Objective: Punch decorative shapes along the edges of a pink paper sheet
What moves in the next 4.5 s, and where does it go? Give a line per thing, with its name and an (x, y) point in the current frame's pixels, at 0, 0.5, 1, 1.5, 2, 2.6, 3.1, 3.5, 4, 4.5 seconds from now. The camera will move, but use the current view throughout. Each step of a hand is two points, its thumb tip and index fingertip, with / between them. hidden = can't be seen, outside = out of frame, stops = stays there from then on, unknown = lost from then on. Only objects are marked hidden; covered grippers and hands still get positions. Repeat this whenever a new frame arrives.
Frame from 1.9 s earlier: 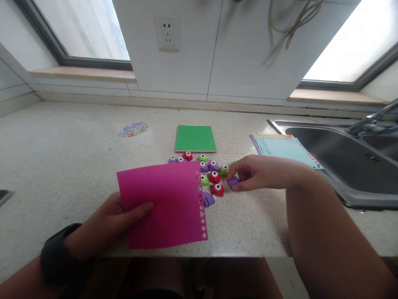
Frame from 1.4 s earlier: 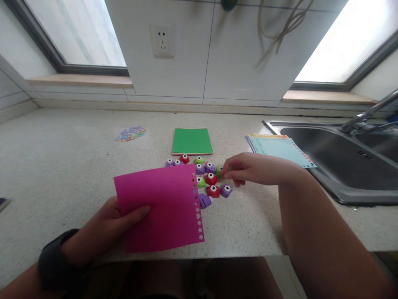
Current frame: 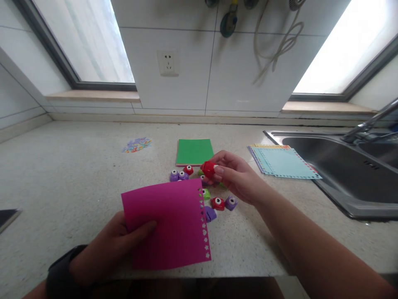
red craft punch: (209, 169) (209, 175) (207, 181) (203, 184) (202, 185) (205, 184) (205, 183) (201, 186) stops
right hand: (212, 170)/(212, 166) (209, 182)/(207, 173) (205, 189)/(204, 178) (199, 186)/(196, 186) (199, 184)/(197, 188) (203, 183)/(200, 186) (202, 183)/(200, 186) (199, 185)/(196, 188) stops

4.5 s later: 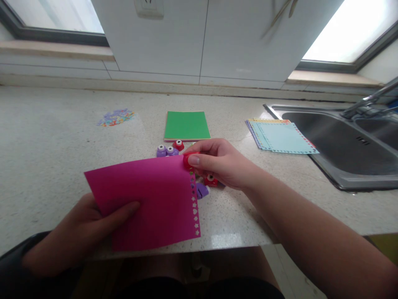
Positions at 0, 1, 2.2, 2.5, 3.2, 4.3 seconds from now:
pink paper sheet: (147, 203) (148, 203) (149, 205) (150, 203) (153, 205) (161, 228)
red craft punch: (190, 161) (191, 162) (194, 166) (194, 162) (211, 142) hidden
left hand: (142, 199)/(143, 187) (140, 203)/(143, 187) (138, 207)/(145, 189) (138, 205)/(145, 184) (139, 204)/(145, 201) (154, 216)/(154, 209)
right hand: (187, 159)/(184, 162) (187, 160)/(188, 164) (182, 171)/(195, 167) (183, 169)/(195, 166) (204, 141)/(209, 145) (202, 157)/(202, 167)

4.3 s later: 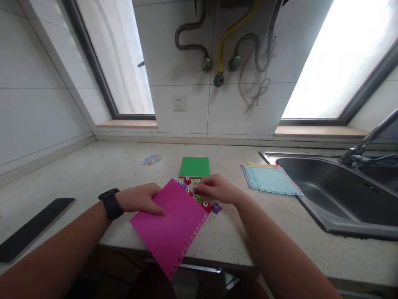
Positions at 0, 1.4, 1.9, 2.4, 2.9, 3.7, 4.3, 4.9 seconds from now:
pink paper sheet: (170, 224) (194, 159) (193, 159) (193, 160) (190, 163) (186, 159) stops
green craft punch: hidden (214, 192) (214, 192) (214, 192) (214, 192) (214, 191) (210, 172) (209, 175)
left hand: (168, 213)/(168, 215) (187, 166)/(186, 173) (186, 171)/(191, 172) (186, 174)/(187, 181) (188, 176)/(186, 184) (187, 172)/(184, 184) (191, 172)/(192, 186) (193, 176)/(189, 189)
right hand: (196, 187)/(198, 194) (203, 169)/(205, 175) (204, 169)/(208, 176) (204, 169)/(208, 177) (203, 169)/(207, 175) (211, 193)/(211, 189) (207, 170)/(210, 170) (206, 177)/(206, 173)

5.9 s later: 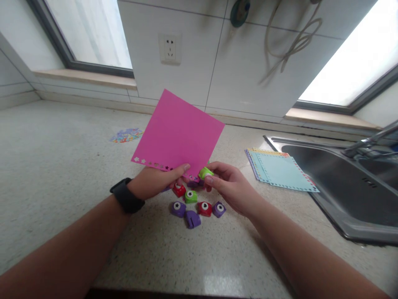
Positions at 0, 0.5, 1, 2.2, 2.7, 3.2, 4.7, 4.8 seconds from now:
pink paper sheet: (179, 135) (185, 140) (184, 139) hidden hidden hidden (185, 139) (187, 141)
green craft punch: (206, 174) (206, 173) (203, 179) (200, 182) (200, 182) (200, 182) (210, 187) (212, 188)
right hand: (204, 178)/(201, 172) (206, 173)/(201, 174) (202, 179)/(198, 180) (199, 181)/(195, 182) (198, 181)/(194, 181) (198, 182)/(195, 183) (208, 190)/(210, 189) (208, 190)/(211, 189)

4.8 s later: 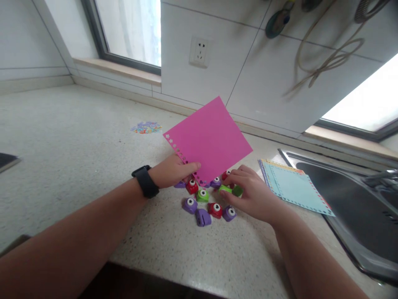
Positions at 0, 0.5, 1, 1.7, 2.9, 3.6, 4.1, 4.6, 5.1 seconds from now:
pink paper sheet: (209, 141) (215, 149) (219, 152) (227, 146) (214, 128) (216, 128) (225, 141) (212, 130) (213, 130)
purple craft punch: (190, 205) (190, 205) (190, 205) (190, 205) (190, 205) (190, 205) (190, 205) (191, 205) (214, 179)
left hand: (200, 165)/(189, 177) (201, 169)/(195, 173) (203, 172)/(197, 177) (204, 164)/(199, 173) (201, 152)/(193, 161) (203, 153)/(194, 163) (209, 163)/(199, 172) (204, 148)/(194, 160) (207, 148)/(197, 165)
right hand: (222, 193)/(224, 192) (230, 188)/(226, 187) (235, 168)/(235, 178) (241, 164)/(239, 173) (235, 218)/(231, 206) (215, 205)/(215, 195) (233, 165)/(230, 181) (194, 204)/(199, 197) (211, 181)/(209, 178)

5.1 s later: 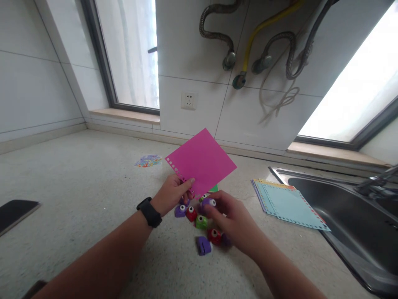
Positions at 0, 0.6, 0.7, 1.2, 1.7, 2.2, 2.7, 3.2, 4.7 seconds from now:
purple craft punch: (208, 205) (219, 192) (218, 193) (216, 196) (211, 202) (210, 205) stops
left hand: (198, 178)/(193, 194) (200, 186)/(195, 195) (201, 187)/(196, 196) (201, 188)/(198, 197) (203, 192)/(199, 203) (204, 193)/(200, 203) (204, 193)/(201, 201) stops
right hand: (204, 208)/(203, 205) (218, 192)/(215, 190) (218, 193)/(215, 192) (215, 196)/(213, 195) (209, 200)/(207, 203) (208, 202)/(207, 208) stops

